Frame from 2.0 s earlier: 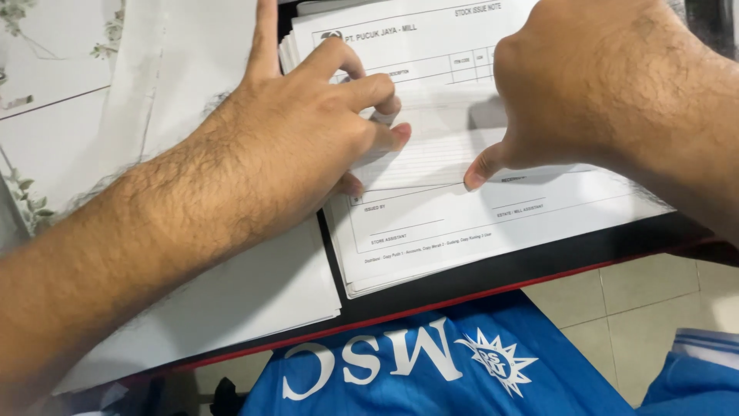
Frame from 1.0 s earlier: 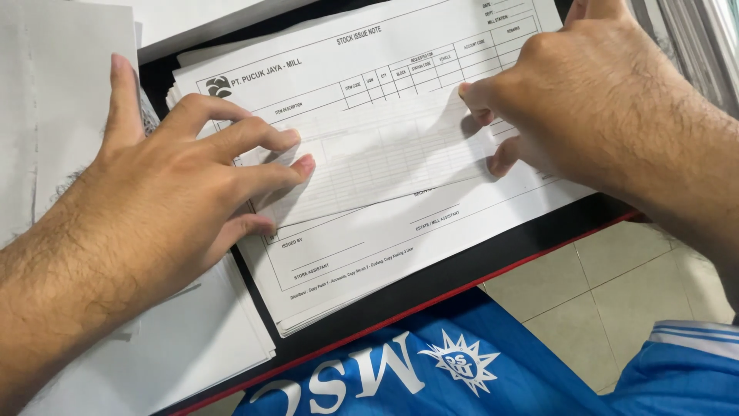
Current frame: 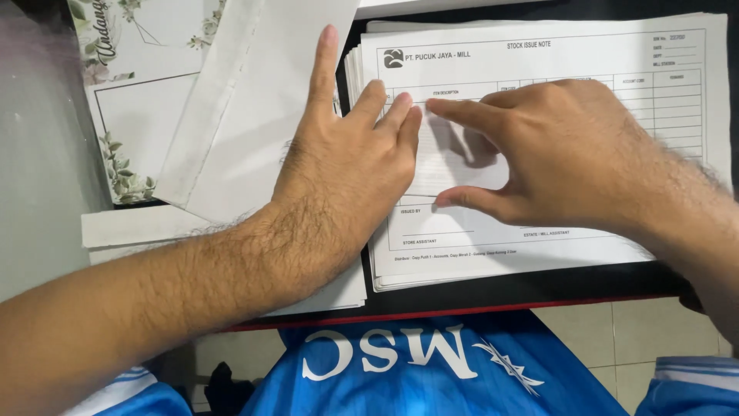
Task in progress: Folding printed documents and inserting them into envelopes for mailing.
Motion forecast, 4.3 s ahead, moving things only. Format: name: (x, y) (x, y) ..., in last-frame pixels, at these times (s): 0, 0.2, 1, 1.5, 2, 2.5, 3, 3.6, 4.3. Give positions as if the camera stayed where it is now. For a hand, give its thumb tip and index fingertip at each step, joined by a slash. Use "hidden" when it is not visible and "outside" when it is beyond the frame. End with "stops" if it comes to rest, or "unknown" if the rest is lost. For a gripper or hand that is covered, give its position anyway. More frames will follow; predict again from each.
folded white printed sheet: (473, 159) (468, 156) (510, 156) (505, 155) (511, 150) (521, 145) (529, 155) (596, 232) (636, 208)
white envelope with blue-patterned flap strip: (248, 110) (248, 110) (248, 110) (248, 110) (235, 86) (226, 79) (247, 71) (428, 186) (479, 199)
left hand: (369, 191)/(417, 105) (367, 191)/(417, 101) (362, 197)/(414, 102) (387, 199)/(409, 106) (300, 125)/(298, 80) (344, 132)/(283, 69) (363, 111)/(298, 30) (535, 244)/(508, 199) (428, 171)/(472, 102)
right hand: (437, 204)/(435, 102) (423, 210)/(437, 127) (602, 211)/(614, 115) (615, 207)/(623, 131) (538, 198)/(549, 110) (548, 133)/(567, 112) (549, 149)/(524, 123) (609, 96)/(556, 100) (562, 152)/(536, 131)

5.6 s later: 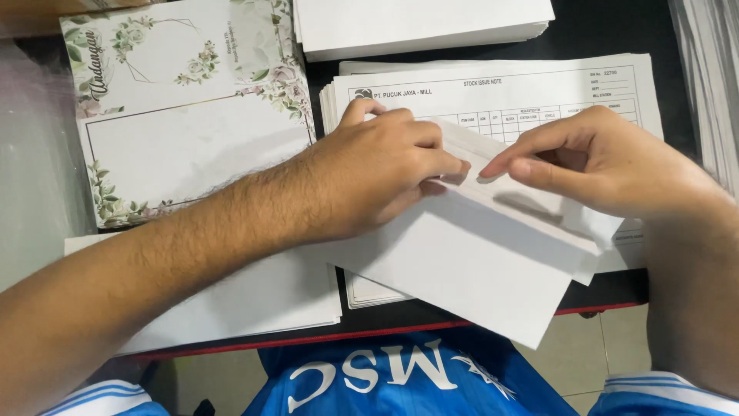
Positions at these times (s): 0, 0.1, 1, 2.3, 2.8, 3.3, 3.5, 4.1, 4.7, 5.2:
folded white printed sheet: (591, 225) (585, 244) (474, 127) (528, 153) (516, 171) (517, 190) (511, 177) (478, 141) hidden hidden
white envelope with blue-patterned flap strip: (456, 237) (443, 238) (463, 220) (434, 237) (452, 223) (441, 227) (444, 229) (456, 219) (462, 220) (463, 214)
left hand: (422, 191)/(463, 170) (417, 174)/(461, 160) (471, 228)/(489, 197) (470, 215)/(483, 224) (492, 201)/(489, 225) (493, 204)/(482, 233) (498, 204)/(489, 233) (515, 212)/(500, 225) (524, 218)/(510, 239) (529, 220)/(523, 232)
right hand: (514, 179)/(483, 182) (517, 199)/(484, 181) (513, 165)/(491, 170) (532, 143)/(514, 120) (517, 170)/(499, 154) (517, 174)/(494, 160) (514, 180)/(495, 147) (512, 191)/(486, 122) (512, 202)/(483, 139) (495, 216)/(486, 162)

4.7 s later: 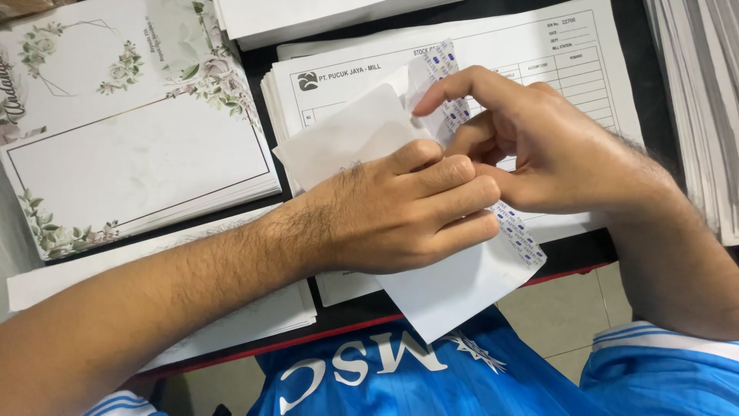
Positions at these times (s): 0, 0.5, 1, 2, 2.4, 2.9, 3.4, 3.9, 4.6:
white envelope with blue-patterned flap strip: (410, 202) (409, 196) (401, 175) (407, 195) (231, 290) (135, 313) (144, 299) (132, 308) (139, 298)
left hand: (470, 193)/(461, 216) (475, 194)/(472, 207) (437, 150)/(444, 136) (380, 198)/(424, 122) (197, 356)/(226, 223) (139, 408)/(11, 275) (111, 397)/outside (78, 401)/(7, 306) (72, 387)/(44, 316)
right hand: (461, 176)/(421, 112) (444, 194)/(427, 136) (467, 162)/(421, 87) (485, 172)/(474, 140) (357, 231)/(322, 214) (252, 312)/(211, 234) (276, 340)/(201, 239) (266, 349)/(191, 242) (282, 347)/(181, 250)

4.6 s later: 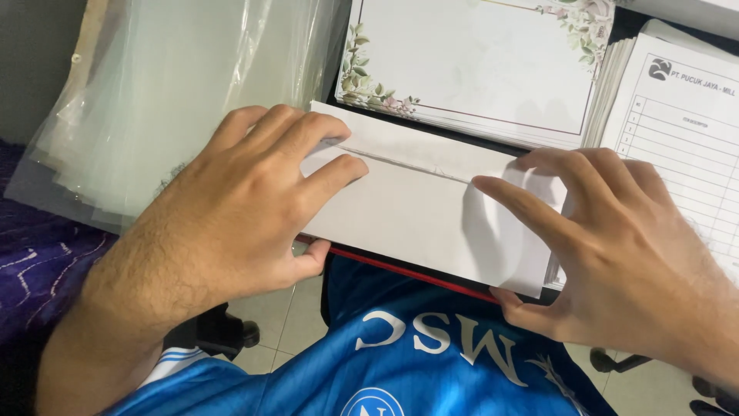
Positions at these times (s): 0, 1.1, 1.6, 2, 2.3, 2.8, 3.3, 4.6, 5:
white envelope with blue-patterned flap strip: (421, 196) (426, 193) (429, 199) (428, 203) (432, 206) (427, 204) (430, 198) (438, 193) (449, 199)
left hand: (321, 241)/(353, 167) (323, 237)/(352, 174) (332, 234)/(374, 139) (330, 243)/(382, 130) (331, 247)/(386, 127) (330, 245)/(382, 155) (386, 254)/(402, 210) (390, 236)/(409, 208) (405, 235)/(400, 215)
right hand: (499, 310)/(485, 174) (498, 303)/(483, 179) (499, 307)/(480, 172) (498, 308)/(479, 160) (494, 310)/(477, 167) (469, 318)/(445, 213) (450, 282)/(433, 224) (475, 300)/(467, 223) (584, 347)/(568, 264)

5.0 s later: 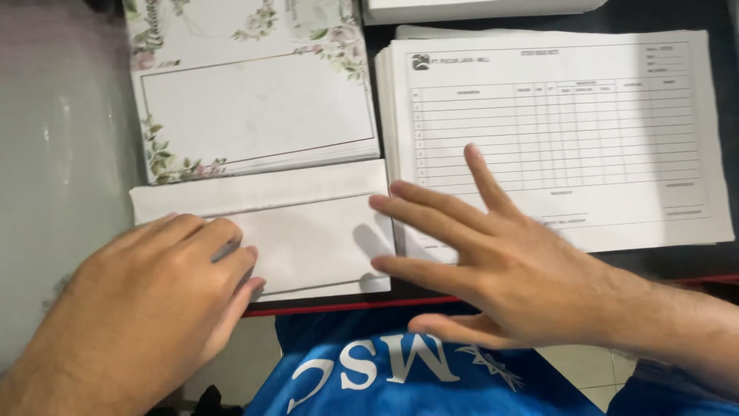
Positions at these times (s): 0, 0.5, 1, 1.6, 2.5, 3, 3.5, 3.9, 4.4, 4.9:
stock issue note form: (554, 144) (554, 144) (558, 137) (589, 59) (533, 162) (519, 160) (503, 223) (499, 242) (496, 242) (487, 245)
left hand: (253, 283)/(243, 266) (458, 258)/(529, 122) (432, 174)/(516, 132) (492, 35)/(479, 67) (478, 119)/(475, 111) (535, 138)/(507, 93) (532, 177)/(521, 128) (536, 164)/(535, 138) (533, 155)/(521, 154) (532, 147)/(528, 152)
right hand: (416, 327)/(382, 257) (608, 184)/(604, 122) (671, 250)/(696, 145) outside (719, 176)/outside (608, 176)/(605, 69) (589, 103)/(581, 47) (576, 115)/(571, 95) (560, 118)/(556, 112) (561, 120)/(554, 113)

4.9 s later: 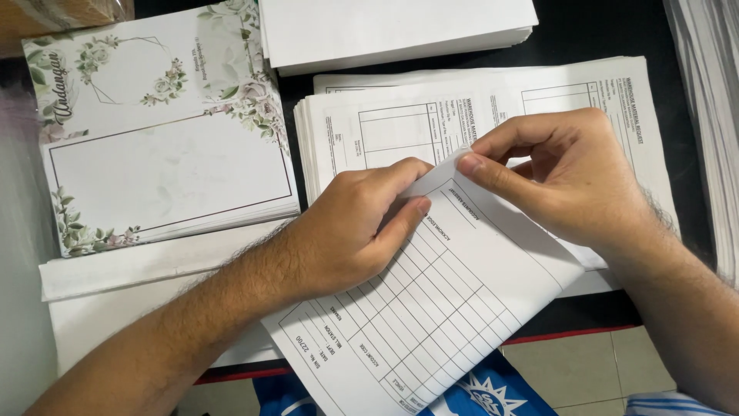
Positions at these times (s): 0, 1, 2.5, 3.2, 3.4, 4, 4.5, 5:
stock issue note form: (421, 289) (419, 293) (504, 172) (501, 168) (494, 173) (468, 172) stops
left hand: (427, 205)/(425, 208) (427, 205)/(420, 212) (376, 156)/(389, 113) (368, 147)/(382, 104) (363, 145)/(376, 100) (345, 128)/(363, 87) (336, 124)/(360, 85) (333, 125)/(357, 87)
right hand: (461, 171)/(459, 161) (460, 173)/(458, 162) (609, 31)/(613, 30) (589, 41)/(599, 39) (589, 39)/(599, 35) (577, 50)/(585, 56) stops

